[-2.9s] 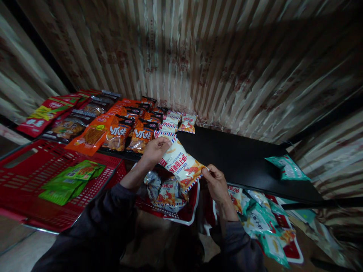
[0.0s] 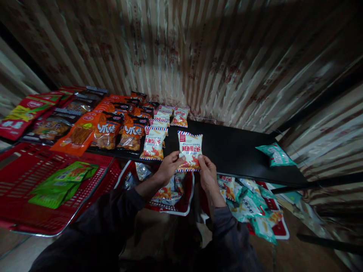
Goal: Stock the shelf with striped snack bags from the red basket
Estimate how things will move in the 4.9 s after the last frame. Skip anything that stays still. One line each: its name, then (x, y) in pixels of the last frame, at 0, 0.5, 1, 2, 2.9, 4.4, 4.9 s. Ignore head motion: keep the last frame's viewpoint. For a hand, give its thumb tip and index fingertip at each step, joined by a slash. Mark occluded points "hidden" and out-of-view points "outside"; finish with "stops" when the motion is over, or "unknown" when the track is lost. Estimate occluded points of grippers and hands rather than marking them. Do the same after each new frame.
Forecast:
white striped shrimp snack bag: (189, 151) (189, 150) (194, 149) (192, 167) (182, 171) (188, 164) (183, 154)
left hand: (189, 159)/(187, 154) (187, 158)/(184, 152) (187, 162)/(186, 146) (192, 171)/(193, 162) (182, 149)/(178, 160) (189, 160)/(187, 161) (183, 150)/(183, 152)
right hand: (199, 156)/(196, 157) (199, 157)/(197, 154) (196, 160)/(202, 152) (210, 154)/(202, 155) (195, 159)/(192, 160) (204, 154)/(199, 155) (194, 162)/(191, 159)

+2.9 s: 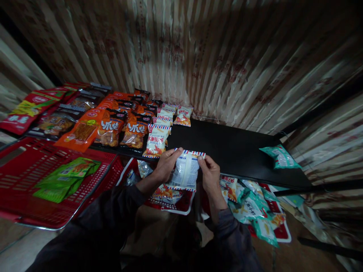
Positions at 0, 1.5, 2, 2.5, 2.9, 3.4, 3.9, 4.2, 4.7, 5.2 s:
white striped shrimp snack bag: (185, 169) (192, 163) (186, 153) (190, 151) (191, 146) (204, 145) (193, 143) (188, 129) (184, 118) (182, 118)
left hand: (186, 148)/(181, 159) (192, 159)/(190, 160) (187, 149)/(186, 151) (190, 155)/(188, 151) (186, 157)/(185, 145) (192, 161)/(195, 150) (185, 151)/(181, 144) (181, 140)/(179, 132) (182, 132)/(179, 122) (180, 135)/(178, 125)
right hand: (198, 158)/(195, 158) (207, 153)/(202, 154) (197, 161)/(194, 158) (200, 158)/(200, 154) (195, 159)/(196, 150) (201, 154)/(200, 150) (198, 149)/(198, 147) (192, 135)/(192, 133) (188, 122)/(189, 122) (186, 123)/(189, 122)

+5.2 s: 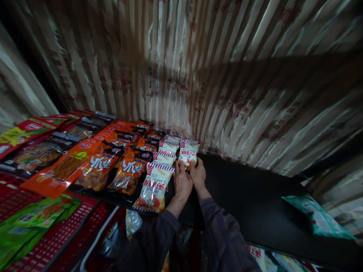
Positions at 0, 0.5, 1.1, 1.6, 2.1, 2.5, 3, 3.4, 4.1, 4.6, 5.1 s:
white striped shrimp snack bag: outside outside outside outside outside (161, 266) outside outside (198, 265) (190, 257) outside
left hand: (185, 174)/(183, 161) (185, 175)/(184, 162) (186, 174)/(184, 162) (191, 198)/(200, 188) outside/(166, 255) (158, 268)/(165, 242) (162, 271)/(166, 261) (172, 243)/(172, 242) (183, 215)/(180, 206) (176, 198)/(173, 196) (200, 226)/(192, 202)
right hand: (192, 160)/(194, 158) (191, 159)/(195, 155) (190, 160)/(195, 156) (201, 178)/(201, 172) (172, 265)/(169, 251) (162, 265)/(162, 250) unknown

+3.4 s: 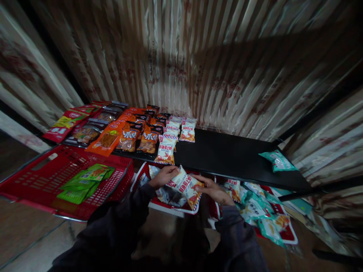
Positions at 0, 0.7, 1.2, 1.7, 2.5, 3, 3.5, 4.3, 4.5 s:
white striped shrimp snack bag: (186, 187) (193, 162) (189, 154) (192, 158) (197, 176) (198, 175) (193, 167) (185, 158) (182, 161)
left hand: (180, 171)/(180, 174) (186, 153)/(184, 153) (181, 143)/(179, 146) (194, 154)/(191, 148) (200, 177)/(200, 168) (201, 176)/(202, 171) (190, 155)/(188, 158) (180, 146)/(179, 146) (178, 146)/(176, 149)
right hand: (196, 189)/(189, 177) (204, 164)/(204, 157) (199, 162)/(200, 160) (200, 170)/(198, 167) (201, 163)/(201, 164) (203, 161)/(201, 164) (204, 160)/(205, 152) (195, 168)/(197, 169) (193, 171)/(195, 172)

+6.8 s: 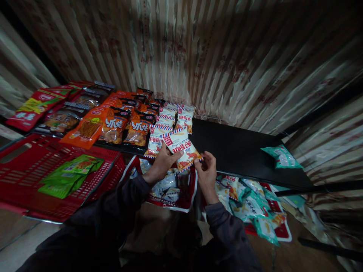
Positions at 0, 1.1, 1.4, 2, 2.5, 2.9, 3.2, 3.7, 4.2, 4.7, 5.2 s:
left hand: (186, 152)/(176, 143) (188, 156)/(184, 140) (188, 155)/(184, 140) (189, 156)/(185, 142) (186, 153)/(178, 145) (186, 153)/(179, 145) (185, 152)/(178, 141) (184, 151)/(180, 140) (187, 155)/(185, 148) (183, 153)/(183, 149) (179, 147)/(182, 145)
right hand: (197, 160)/(202, 155) (182, 170)/(196, 151) (181, 170)/(194, 152) (180, 172)/(193, 152) (193, 164)/(200, 151) (194, 161)/(196, 155) (193, 162)/(196, 155) (191, 165)/(195, 154) (177, 176)/(174, 163) (173, 178)/(172, 163) (182, 173)/(184, 159)

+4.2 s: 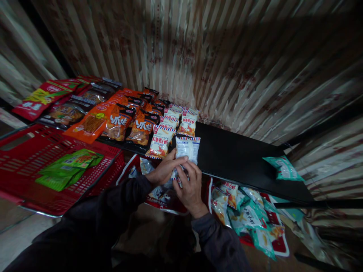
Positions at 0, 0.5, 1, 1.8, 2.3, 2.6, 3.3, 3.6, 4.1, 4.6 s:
white striped shrimp snack bag: (186, 156) (184, 157) (183, 157) (190, 172) (190, 163) (186, 155) (187, 153) (194, 152) (199, 149) (197, 146)
left hand: (189, 158)/(188, 151) (185, 155)/(185, 151) (181, 149)/(185, 147) (192, 165)/(194, 160) (190, 164)/(191, 157) (186, 156)/(187, 150) (189, 155)/(187, 148) (191, 156)/(191, 144) (188, 160)/(192, 149) (186, 155)/(188, 148)
right hand: (178, 178)/(176, 164) (173, 180)/(173, 165) (183, 175)/(186, 162) (206, 161)/(205, 161) (207, 159)/(205, 156) (196, 164)/(198, 156) (197, 167)/(197, 160) (195, 169)/(201, 157) (203, 160)/(199, 156) (199, 155)/(197, 153)

